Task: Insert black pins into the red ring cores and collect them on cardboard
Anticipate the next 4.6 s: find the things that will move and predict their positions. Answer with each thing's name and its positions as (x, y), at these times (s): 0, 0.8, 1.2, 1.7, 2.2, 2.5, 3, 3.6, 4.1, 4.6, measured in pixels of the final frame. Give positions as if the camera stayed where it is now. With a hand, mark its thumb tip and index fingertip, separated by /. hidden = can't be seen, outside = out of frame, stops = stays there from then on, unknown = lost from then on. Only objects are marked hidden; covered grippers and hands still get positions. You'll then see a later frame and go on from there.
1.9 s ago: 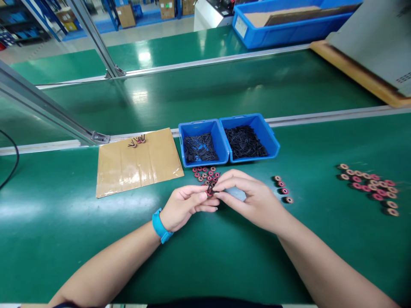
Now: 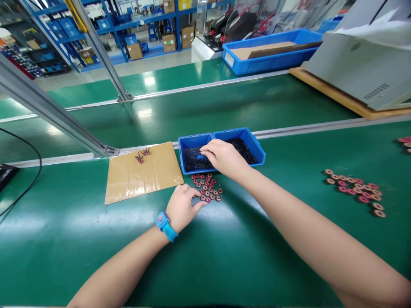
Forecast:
small bunch of black pins: (200, 152) (215, 184) (215, 186) (216, 186) (215, 185) (214, 187) (213, 188) stops
left hand: (206, 203)/(201, 198) (203, 197)/(201, 192) (203, 196)/(205, 191) (201, 194)/(204, 189) (200, 194)/(205, 189) (199, 194)/(204, 189) (199, 193)/(204, 189) (200, 194)/(205, 189) (204, 197)/(208, 191) (204, 197)/(208, 190)
right hand: (204, 150)/(199, 152) (218, 185)/(216, 187) (223, 187)/(215, 189) (223, 186)/(218, 189) (223, 187)/(219, 190) (221, 188)/(217, 191) (219, 189)/(216, 193) (216, 191)/(212, 194) (215, 192)/(210, 187) (215, 194)/(210, 184)

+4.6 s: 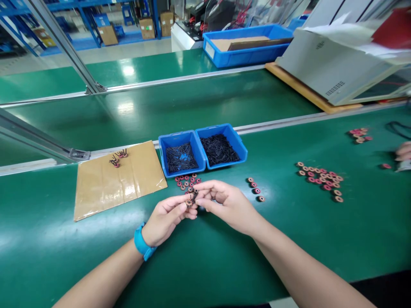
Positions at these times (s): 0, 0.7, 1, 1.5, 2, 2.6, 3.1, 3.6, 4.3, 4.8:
small bunch of black pins: (194, 196) (194, 197) (194, 198) (195, 198) (195, 197) (196, 199) (195, 198) (205, 188) (199, 199) hidden
right hand: (199, 201)/(193, 190) (196, 204)/(192, 195) (195, 201)/(195, 200) (197, 204)/(190, 204) (198, 202)/(192, 193) (206, 200)/(196, 197) (203, 200)/(198, 203) (211, 191)/(204, 191) (205, 199)/(201, 182) (211, 181)/(206, 170)

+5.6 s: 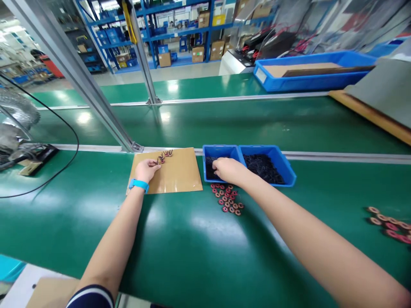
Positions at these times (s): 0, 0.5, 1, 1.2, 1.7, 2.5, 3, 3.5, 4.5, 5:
red ring core: hidden hidden (220, 202) (221, 201) (226, 202) (232, 209) stops
small bunch of black pins: hidden hidden (224, 163) (229, 162) (244, 190) (245, 190) (241, 194) (238, 200) (241, 196) (241, 198)
left hand: (161, 166)/(157, 164) (172, 168)/(161, 162) (222, 207)/(221, 200) (223, 205)/(222, 200) (230, 207)/(229, 201) (230, 209)/(234, 206) (230, 208)/(234, 206) (229, 209)/(234, 206) (229, 209)/(232, 206) (230, 209)/(232, 201)
right hand: (217, 172)/(214, 171) (222, 165)/(220, 168) (227, 165)/(224, 164) (231, 166)/(226, 160) (245, 191)/(241, 190) (244, 193)/(243, 191) (242, 197)/(238, 195) (241, 199)/(236, 198) (243, 197)/(239, 197) (240, 199)/(236, 199)

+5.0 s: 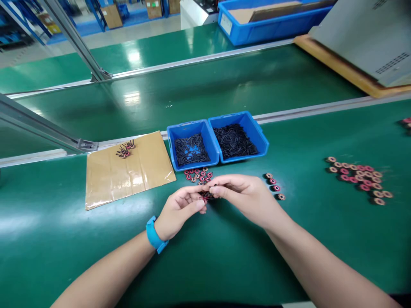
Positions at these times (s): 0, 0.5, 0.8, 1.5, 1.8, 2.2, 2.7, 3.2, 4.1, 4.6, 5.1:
red ring core: (205, 198) (203, 196) (200, 195) (200, 195) (200, 194) (196, 191) (193, 192) (194, 191) (193, 194) (195, 195) (198, 195)
small bunch of black pins: (212, 187) (217, 177) (210, 182) (204, 186) (205, 187) (205, 188) hidden hidden hidden hidden hidden
left hand: (202, 203)/(205, 190) (201, 199)/(201, 191) (198, 196)/(198, 190) (198, 196)/(199, 188) (199, 199)/(199, 190) (193, 193)/(200, 191) (190, 190)/(197, 192) (190, 191)/(199, 188) (191, 193)/(199, 191) (193, 195)/(202, 197) (195, 197)/(197, 191)
right hand: (211, 190)/(208, 189) (216, 181)/(214, 179) (223, 180)/(208, 181) (219, 188)/(204, 188) (223, 178)/(214, 175) (208, 189)/(204, 186) (201, 195)/(198, 197) (201, 195)/(196, 196) (202, 196)/(197, 198) (206, 197)/(201, 202) (207, 198)/(204, 205)

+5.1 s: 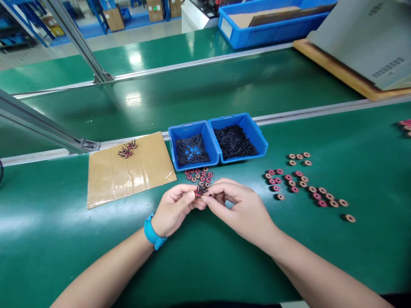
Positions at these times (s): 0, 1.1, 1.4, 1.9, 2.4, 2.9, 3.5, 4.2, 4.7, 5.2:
red ring core: (198, 193) (204, 205) (203, 203) (202, 204) (163, 169) (117, 160) stops
red ring core: hidden hidden hidden hidden hidden hidden hidden (192, 183) (199, 188) (200, 191)
small bunch of black pins: hidden hidden hidden hidden hidden hidden hidden (196, 146) (211, 179) (210, 180)
left hand: (196, 195)/(197, 190) (202, 209)/(203, 209) (202, 209)/(204, 206) (205, 212)/(204, 204) (164, 178)/(159, 172) (122, 161)/(111, 163) (204, 204)/(197, 194) (198, 189)/(192, 181) (200, 193)/(200, 187) (201, 195)/(202, 186)
right hand: (208, 197)/(205, 204) (215, 201)/(205, 205) (216, 204)/(208, 207) (221, 200)/(210, 202) (229, 177)/(227, 180) (190, 160)/(185, 156) unknown

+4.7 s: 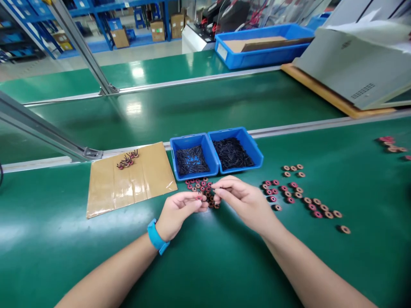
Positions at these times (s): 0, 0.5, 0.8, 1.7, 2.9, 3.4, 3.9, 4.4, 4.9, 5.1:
red ring core: (200, 198) (201, 200) (202, 201) (205, 204) (205, 205) (204, 205) (203, 205) (204, 203) (204, 201) (201, 201)
small bunch of black pins: (212, 189) (211, 190) (211, 192) (217, 193) hidden (215, 194) (214, 196) (210, 200) hidden hidden
left hand: (202, 202)/(201, 196) (202, 205)/(203, 195) (202, 205)/(203, 196) (203, 205)/(206, 201) (202, 204)/(207, 200) (201, 205)/(209, 203) (201, 204)/(208, 203) (201, 202)/(207, 199) (201, 203)/(204, 198) (197, 203)/(196, 198)
right hand: (218, 190)/(213, 190) (227, 193)/(212, 192) (225, 194)/(211, 193) (221, 191)/(219, 187) (224, 191)/(211, 184) (218, 194)/(213, 190) (218, 195)/(210, 191) (215, 198)/(210, 192) (219, 198)/(215, 176) (220, 177)/(214, 170)

